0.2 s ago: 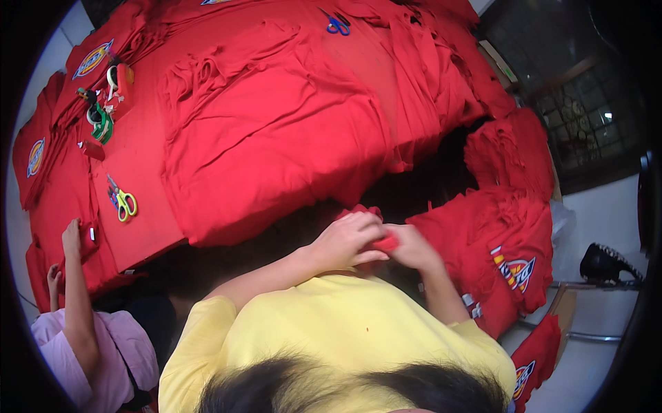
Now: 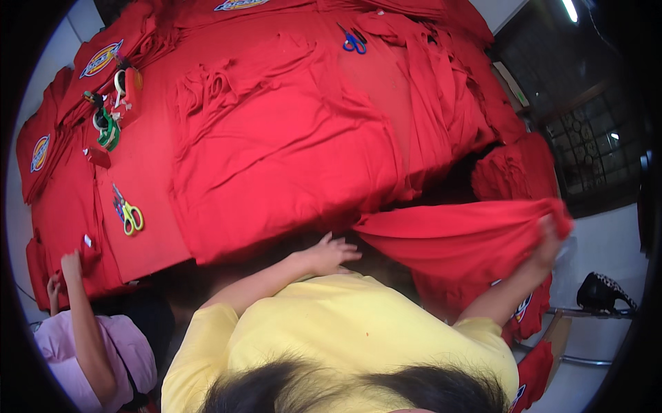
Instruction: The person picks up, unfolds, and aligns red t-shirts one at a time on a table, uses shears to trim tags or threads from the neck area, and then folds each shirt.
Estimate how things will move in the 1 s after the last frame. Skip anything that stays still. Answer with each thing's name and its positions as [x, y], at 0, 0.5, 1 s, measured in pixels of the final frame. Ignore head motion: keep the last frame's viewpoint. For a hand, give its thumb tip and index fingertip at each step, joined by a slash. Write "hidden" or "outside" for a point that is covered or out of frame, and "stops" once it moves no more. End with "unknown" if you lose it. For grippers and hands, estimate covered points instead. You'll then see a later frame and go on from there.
red t-shirt: [471, 235] [408, 96] [418, 68]
red t-shirt: [284, 150] [278, 142] [266, 127]
left hand: [349, 276]/[362, 251] [217, 77]/[209, 79] [188, 58]/[187, 49]
right hand: [540, 213]/[541, 203] [395, 23]/[401, 24] [296, 26]/[302, 23]

